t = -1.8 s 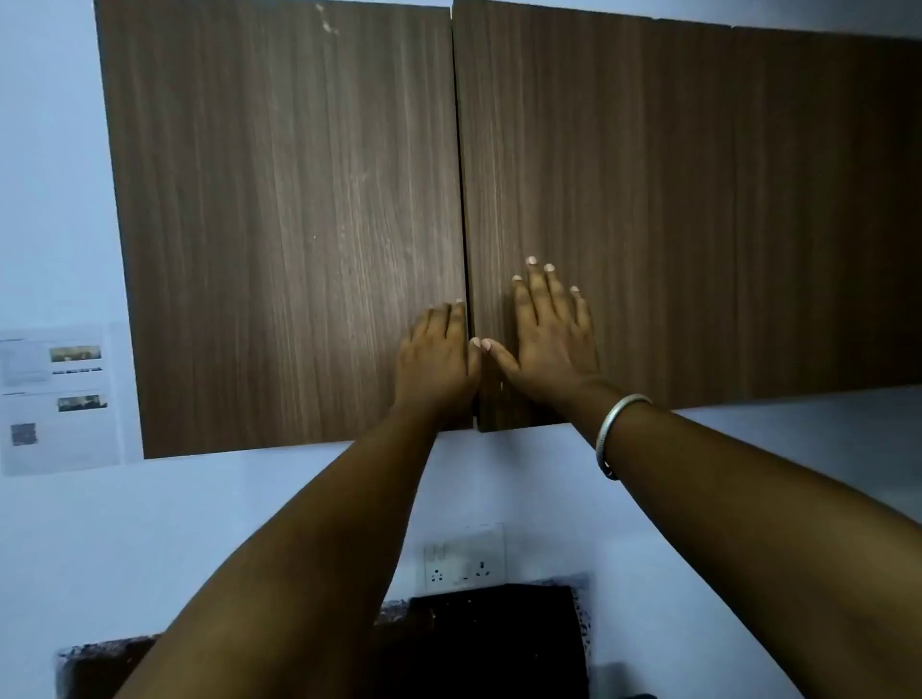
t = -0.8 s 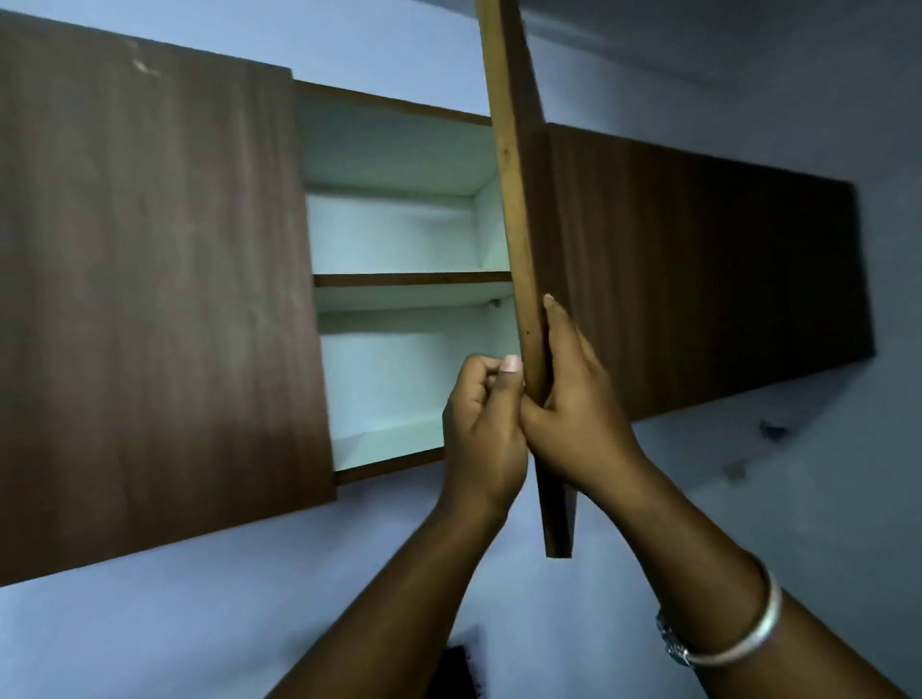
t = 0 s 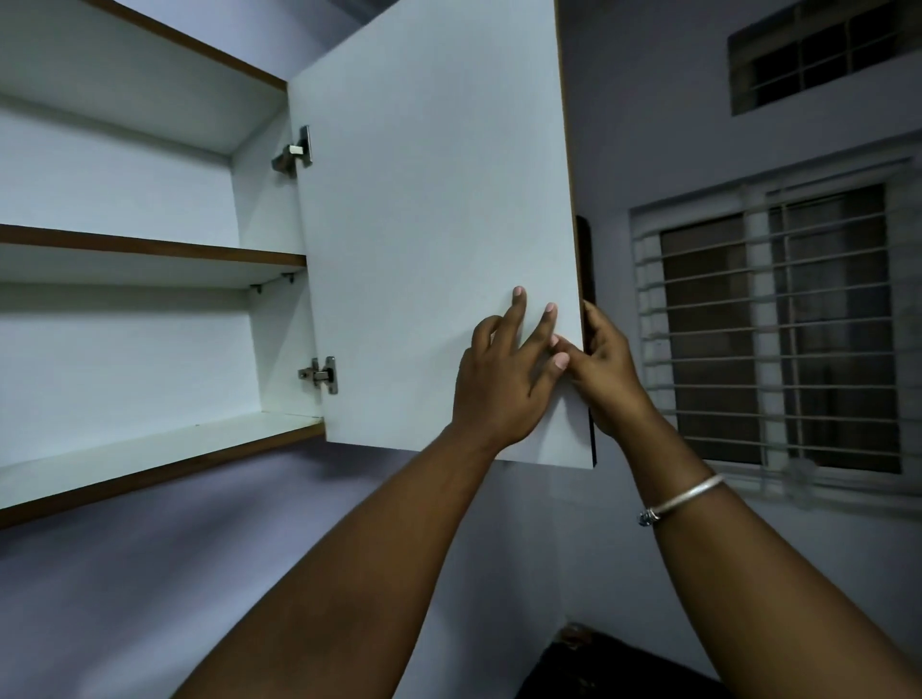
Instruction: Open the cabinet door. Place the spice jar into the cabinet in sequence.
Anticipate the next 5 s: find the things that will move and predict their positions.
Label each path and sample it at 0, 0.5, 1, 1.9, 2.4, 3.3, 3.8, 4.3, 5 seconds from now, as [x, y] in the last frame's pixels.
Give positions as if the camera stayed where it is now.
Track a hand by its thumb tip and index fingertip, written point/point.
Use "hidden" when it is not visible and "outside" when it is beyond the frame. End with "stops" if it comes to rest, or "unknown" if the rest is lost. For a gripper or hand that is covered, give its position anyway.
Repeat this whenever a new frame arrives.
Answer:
left hand: [562, 350]/[549, 304] [449, 314]/[445, 255] outside unknown
right hand: [550, 335]/[558, 304] [439, 320]/[460, 271] outside unknown

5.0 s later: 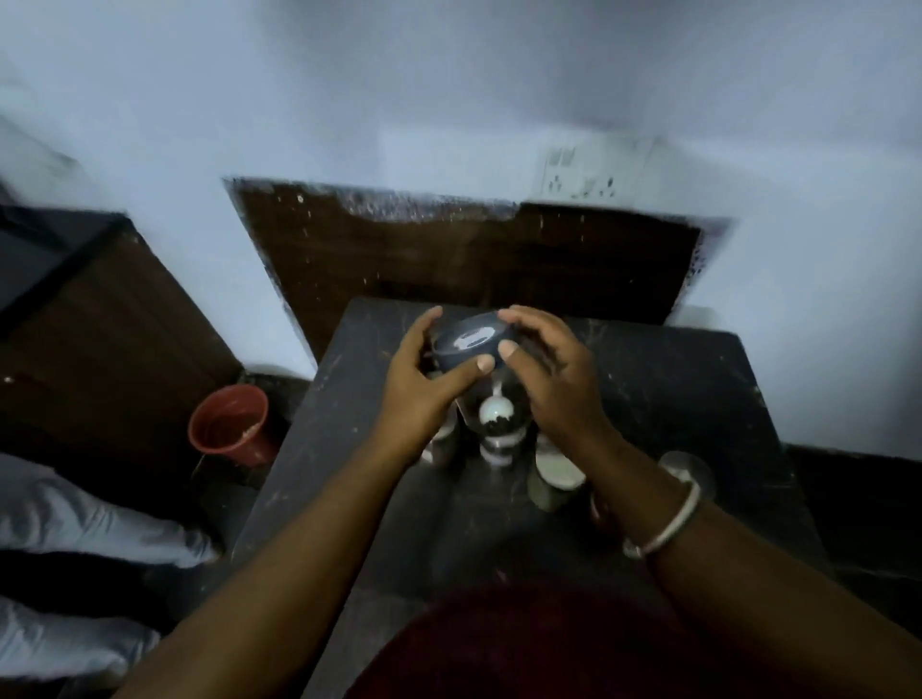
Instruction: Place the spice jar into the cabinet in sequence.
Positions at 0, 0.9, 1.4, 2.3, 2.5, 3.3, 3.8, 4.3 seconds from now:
grey-lidded black pepper jar: [483, 372] [581, 85] outside outside outside stops
left hand: [484, 362]/[447, 311] [492, 49]/[503, 3] outside outside outside outside [397, 158]/[414, 157] [453, 452]/[443, 399]
right hand: [504, 345]/[503, 314] [559, 172]/[618, 18] [584, 76]/outside outside outside outside [419, 127]/[433, 121] [451, 432]/[440, 416]

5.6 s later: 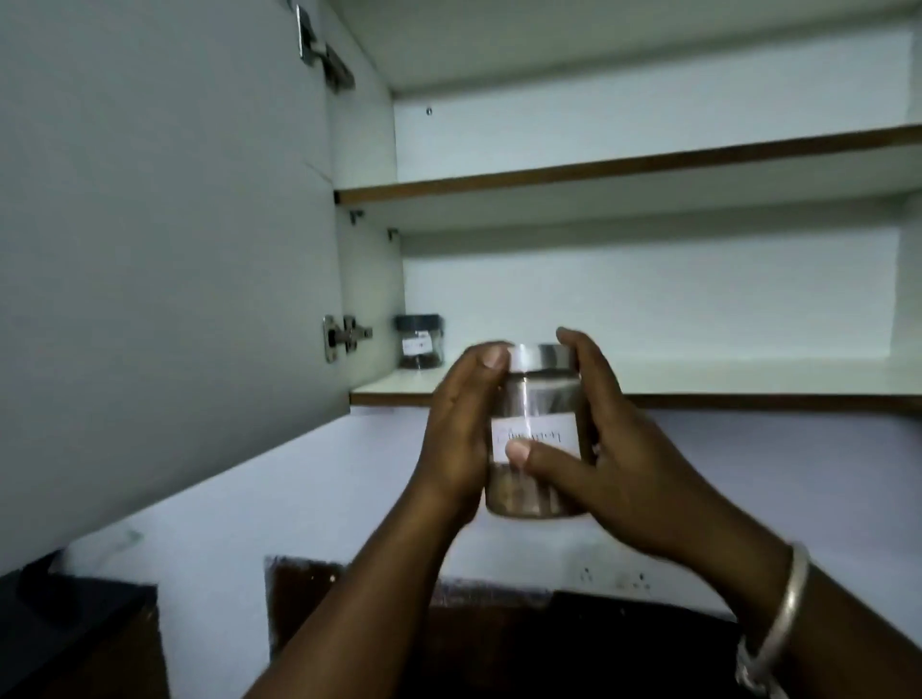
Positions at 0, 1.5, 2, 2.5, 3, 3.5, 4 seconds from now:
steel-lidded cinnamon jar: [534, 429] [460, 337] stops
left hand: [502, 352]/[526, 362] [458, 367]/[455, 373] unknown

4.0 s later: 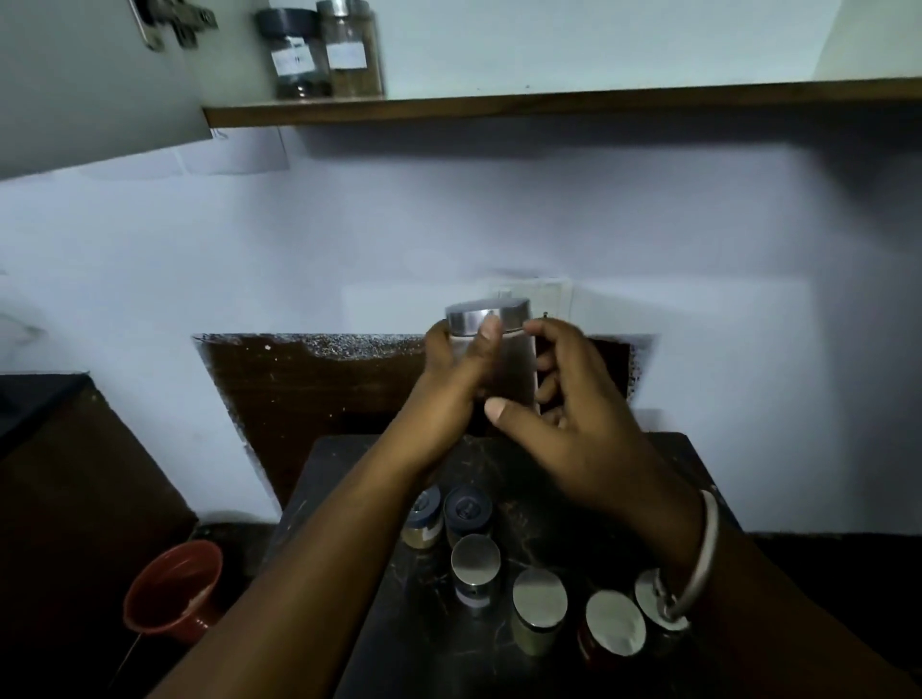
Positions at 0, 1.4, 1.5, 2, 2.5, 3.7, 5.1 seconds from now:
steel-lidded cloves jar: [493, 363] outside outside [397, 10] [396, 48] hidden [400, 42]
steel-lidded fennel jar: [537, 611] [537, 611] [537, 611] [537, 611] [537, 611] [537, 611] [497, 397]
left hand: [500, 319]/[487, 317] outside outside [342, 28]/[351, 62] [343, 25]/[350, 63] [470, 416]/[470, 428] [438, 340]/[563, 362]
right hand: [491, 405]/[516, 329] [454, 21]/outside outside [398, 41]/outside [402, 72]/[412, 6] [468, 460]/[472, 428] [523, 375]/[508, 314]

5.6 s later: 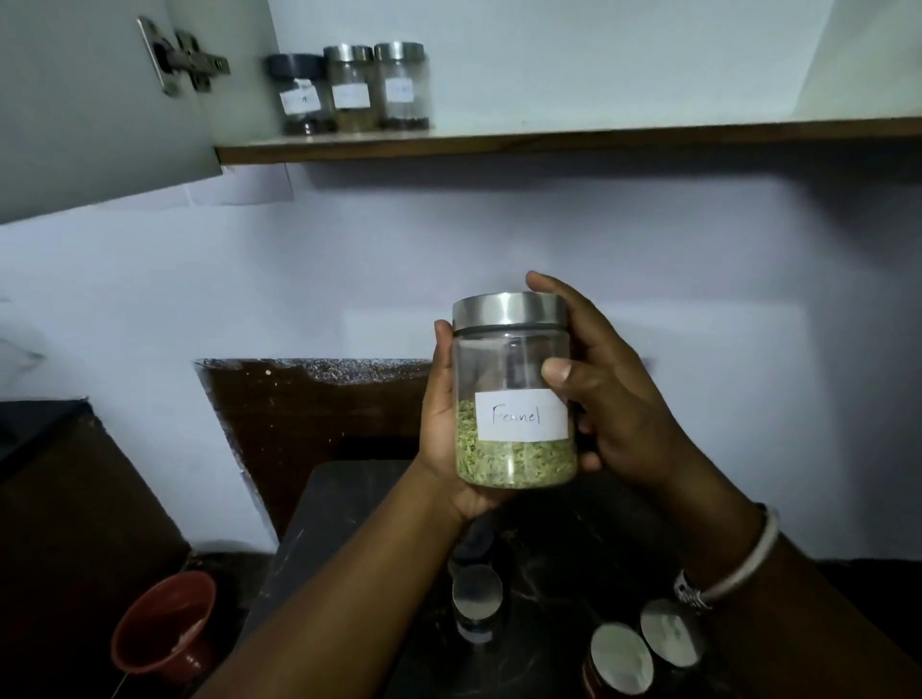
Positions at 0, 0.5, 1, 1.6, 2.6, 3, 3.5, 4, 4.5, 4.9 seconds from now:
steel-lidded fennel jar: [513, 391] [512, 7] [435, 15] [446, 87] hidden hidden hidden [453, 86] stops
steel-lidded black pepper jar: [477, 604] [477, 604] [477, 604] [477, 604] [477, 604] [466, 608] [466, 455] [520, 277] outside [505, 53]
left hand: [459, 325]/[574, 338] outside/[514, 13] [396, 67]/[391, 110] [394, 67]/[392, 111] [446, 435]/[448, 423] [466, 623]/[464, 594] [442, 432]/[453, 406] [479, 241]/[502, 199] outside [444, 120]/[447, 139]
right hand: [540, 367]/[532, 279] [479, 74]/outside [423, 47]/outside [443, 111]/[465, 47] [448, 414]/[422, 404] [452, 622]/[476, 553] [453, 413]/[458, 416] [526, 179]/[519, 175] [500, 38]/outside [493, 91]/[521, 8]

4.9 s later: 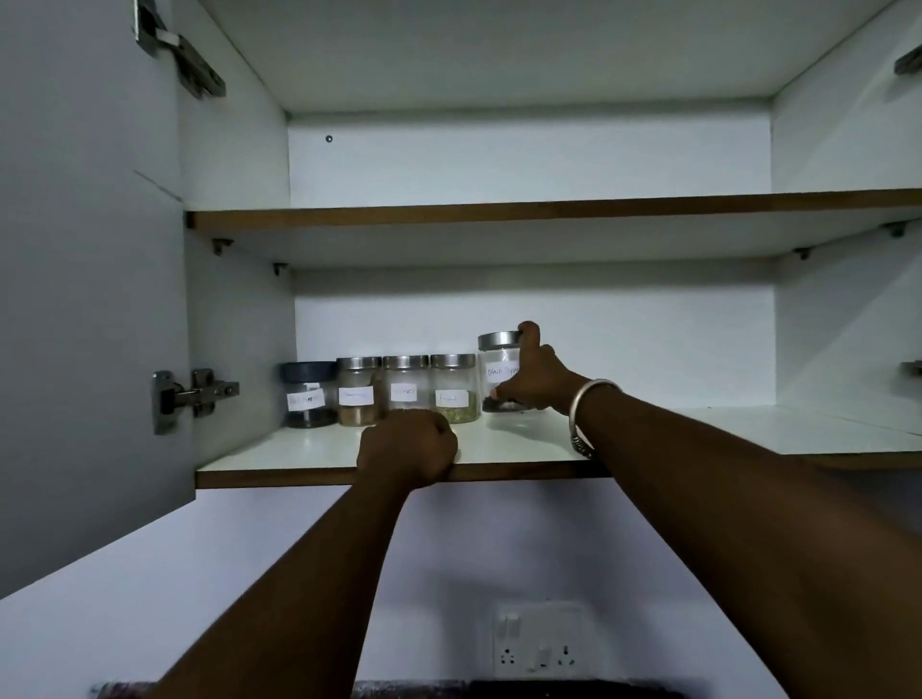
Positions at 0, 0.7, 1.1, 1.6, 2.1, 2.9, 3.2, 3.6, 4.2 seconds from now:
red chilli powder jar: outside outside outside outside outside outside outside outside [564, 369]
left hand: [448, 434]/[450, 450] [444, 440]/[442, 454] [456, 454]/[456, 474] outside outside outside outside [717, 529]/[796, 598] [513, 434]/[504, 439]
right hand: [495, 400]/[516, 335] [491, 411]/[529, 344] [488, 457]/[522, 469] outside outside outside outside outside/[846, 532] [551, 402]/[565, 335]

